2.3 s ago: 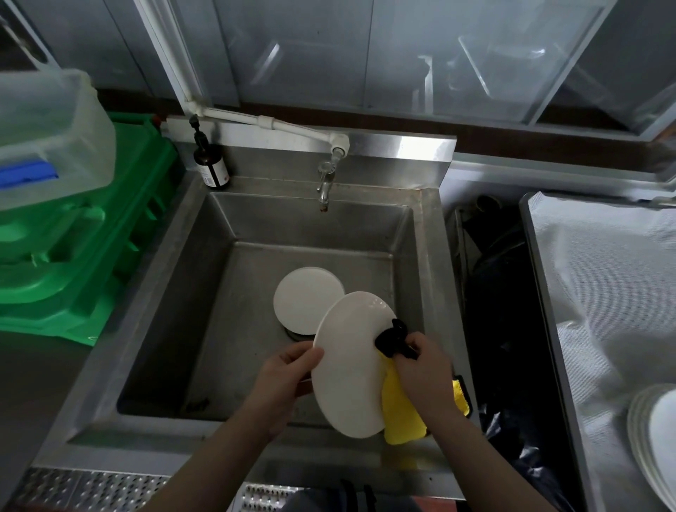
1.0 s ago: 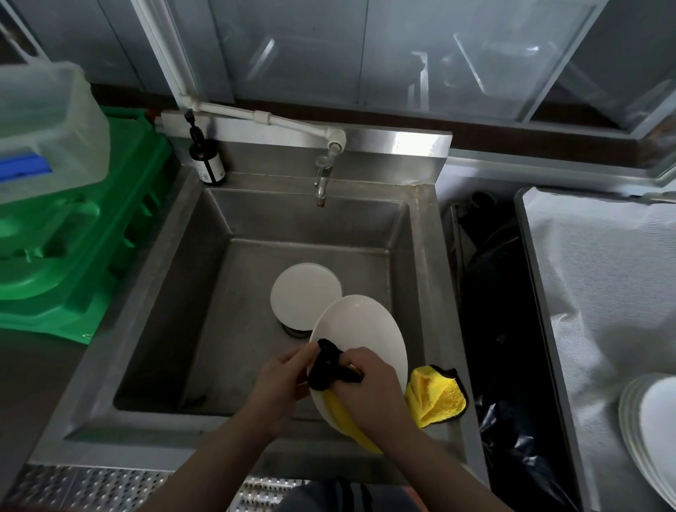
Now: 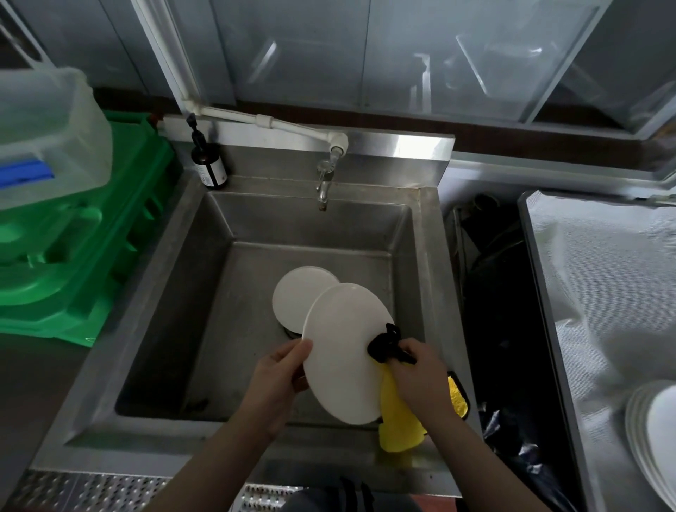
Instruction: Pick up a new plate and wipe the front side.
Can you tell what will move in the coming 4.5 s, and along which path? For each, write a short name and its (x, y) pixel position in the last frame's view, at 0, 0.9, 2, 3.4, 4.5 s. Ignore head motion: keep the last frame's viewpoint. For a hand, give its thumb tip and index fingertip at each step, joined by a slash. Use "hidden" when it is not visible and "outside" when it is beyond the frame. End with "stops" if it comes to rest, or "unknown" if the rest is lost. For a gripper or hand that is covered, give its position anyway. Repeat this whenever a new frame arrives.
white round plate: (350, 354) (349, 339) (343, 349) (333, 334) (318, 344)
yellow and black cloth: (401, 399) (362, 396) (392, 377) (313, 396) (343, 404)
left hand: (307, 345)/(321, 346) (308, 333)/(320, 338) (302, 339)/(317, 346) (279, 322)/(300, 326) (270, 323)/(292, 325)
right hand: (389, 356)/(389, 350) (323, 369)/(328, 362) (390, 355)/(384, 353) (303, 379)/(302, 379) (339, 388)/(335, 383)

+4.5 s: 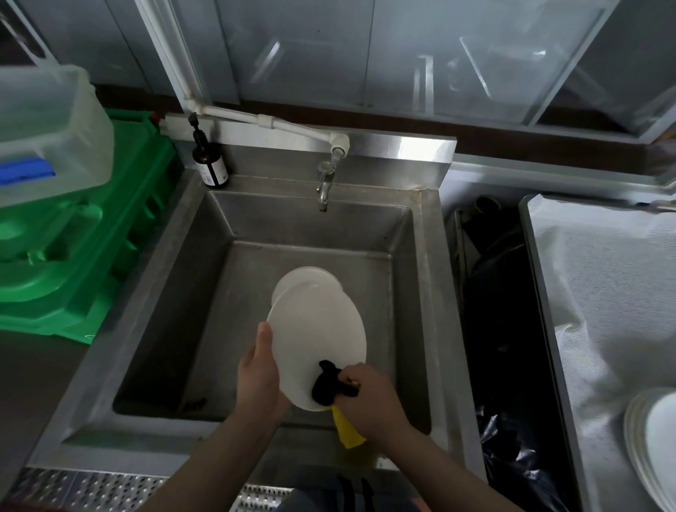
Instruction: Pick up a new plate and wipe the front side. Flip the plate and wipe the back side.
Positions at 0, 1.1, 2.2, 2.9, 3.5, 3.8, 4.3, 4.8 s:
white round plate: (316, 345) (316, 343) (349, 357) (355, 360) (350, 357) (353, 352) (358, 360) (353, 365)
yellow and black cloth: (340, 406) (364, 400) (452, 383) (445, 385) (467, 375) stops
left hand: (268, 324)/(291, 326) (260, 324)/(283, 324) (289, 328)/(312, 341) (295, 326)/(316, 336) (299, 320)/(312, 334) (281, 322)/(309, 328) (307, 335)/(319, 305) (305, 308)/(320, 307)
right hand: (336, 390)/(332, 385) (366, 396)/(358, 387) (489, 338)/(493, 325) (466, 340)/(470, 323) (407, 325)/(397, 327) (426, 330)/(400, 332) (420, 322)/(400, 326) (408, 325)/(410, 318)

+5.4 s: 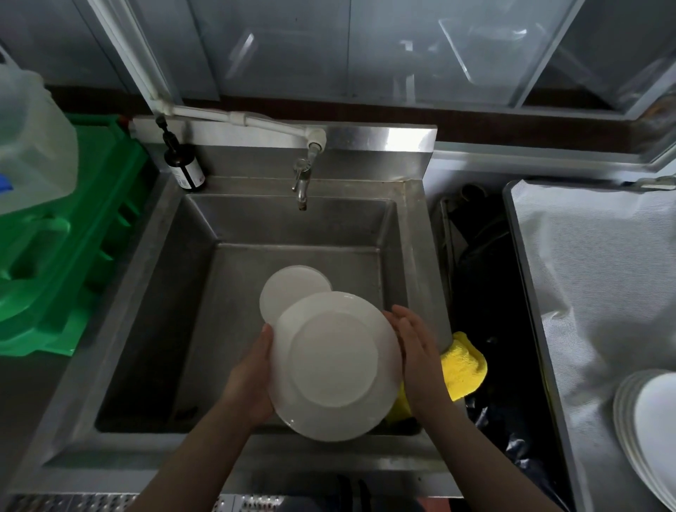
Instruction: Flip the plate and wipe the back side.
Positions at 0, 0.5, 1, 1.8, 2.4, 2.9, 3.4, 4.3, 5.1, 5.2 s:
white round plate: (335, 365) (298, 366) (295, 369) (300, 367) (320, 370) (327, 356) (336, 365) (336, 353) stops
yellow and black cloth: (455, 371) (455, 371) (439, 371) (401, 350) (396, 358) (393, 348) (352, 335) (391, 373) (343, 354) (341, 342)
left hand: (271, 324)/(295, 329) (235, 329)/(258, 339) (233, 332)/(257, 340) (242, 321)/(259, 335) (261, 325)/(282, 337) (281, 308)/(304, 325) (303, 305)/(331, 325) (298, 305)/(324, 318) stops
right hand: (400, 321)/(391, 311) (379, 379)/(380, 362) (390, 382)/(391, 377) (413, 323)/(389, 329) (363, 329)/(385, 305) (370, 298)/(378, 287) (331, 306)/(340, 280) (398, 300)/(395, 293) (318, 319)/(316, 291) (328, 311)/(330, 285)

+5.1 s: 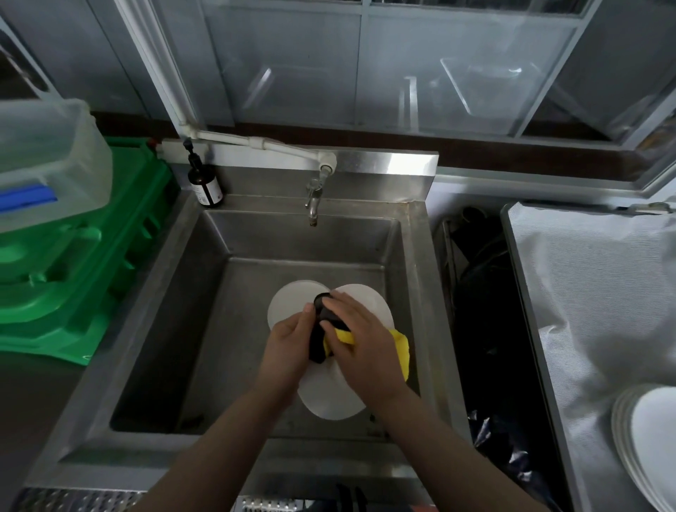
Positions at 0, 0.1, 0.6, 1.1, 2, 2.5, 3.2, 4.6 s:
white round plate: (340, 356) (340, 356) (343, 352) (346, 352) (352, 331) (356, 347) (354, 343) (330, 327)
yellow and black cloth: (354, 338) (353, 330) (380, 350) (383, 362) (367, 359) (361, 336) (411, 375) (317, 376)
left hand: (309, 303)/(335, 317) (309, 304)/(336, 320) (306, 306)/(333, 321) (311, 309)/(333, 319) (304, 310)/(326, 320) (309, 314)/(330, 317) (302, 313)/(324, 313) (273, 317)/(294, 323)
right hand: (328, 321)/(326, 296) (337, 315)/(340, 291) (384, 309)/(384, 296) (394, 319)/(393, 309) (309, 359)/(313, 322) (357, 333)/(359, 305) (429, 320)/(429, 309) (327, 377)/(308, 354)

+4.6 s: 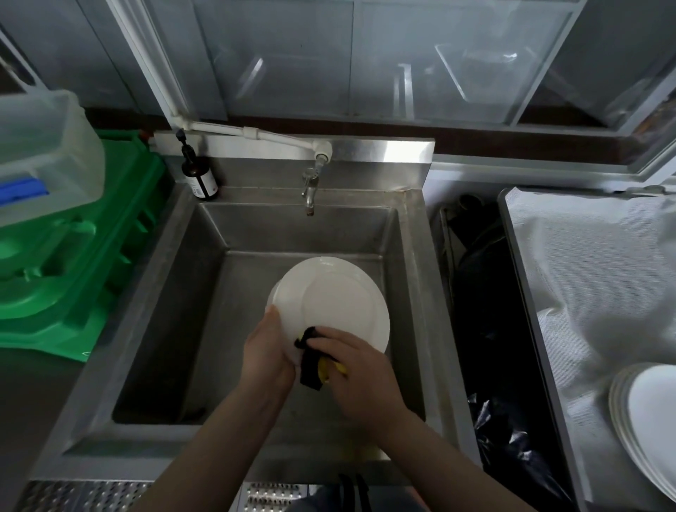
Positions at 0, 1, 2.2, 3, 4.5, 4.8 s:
white round plate: (330, 315) (337, 324) (327, 319) (317, 308) (337, 309) (340, 317)
yellow and black cloth: (318, 362) (388, 331) (375, 330) (338, 345) (407, 337) (438, 332)
left hand: (272, 305)/(294, 311) (282, 307)/(301, 303) (267, 306)/(289, 306) (260, 305)/(277, 308) (279, 291)/(293, 288) (279, 296)/(297, 293)
right hand: (327, 364)/(309, 341) (393, 314)/(386, 294) (384, 321)/(373, 299) (342, 355)/(331, 333) (427, 316)/(427, 298) (481, 300)/(476, 280)

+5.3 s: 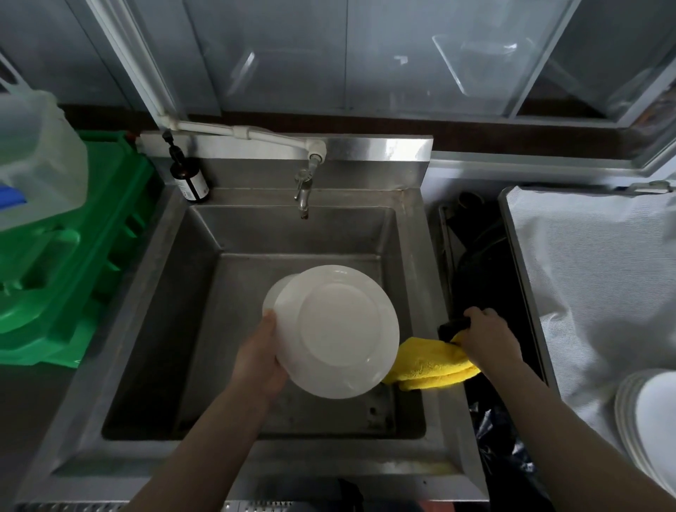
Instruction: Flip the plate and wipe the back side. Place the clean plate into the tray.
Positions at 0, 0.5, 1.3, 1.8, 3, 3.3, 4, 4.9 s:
white round plate: (336, 331) (337, 334) (343, 331) (341, 347) (335, 355) (357, 355) (547, 390) outside
yellow and black cloth: (434, 359) (460, 355) stops
left hand: (275, 309)/(291, 310) (272, 311)/(287, 314) (263, 309)/(296, 318) (295, 317)/(301, 315) (265, 331)/(281, 317) (289, 324)/(297, 311) (486, 360)/(453, 336) (675, 422)/(652, 390)
right hand: (467, 334)/(467, 317) (405, 311)/(401, 308) (409, 314)/(387, 315) (411, 310)/(388, 310) (386, 343)/(389, 348) (420, 344)/(419, 358) (620, 367)/(613, 343) outside

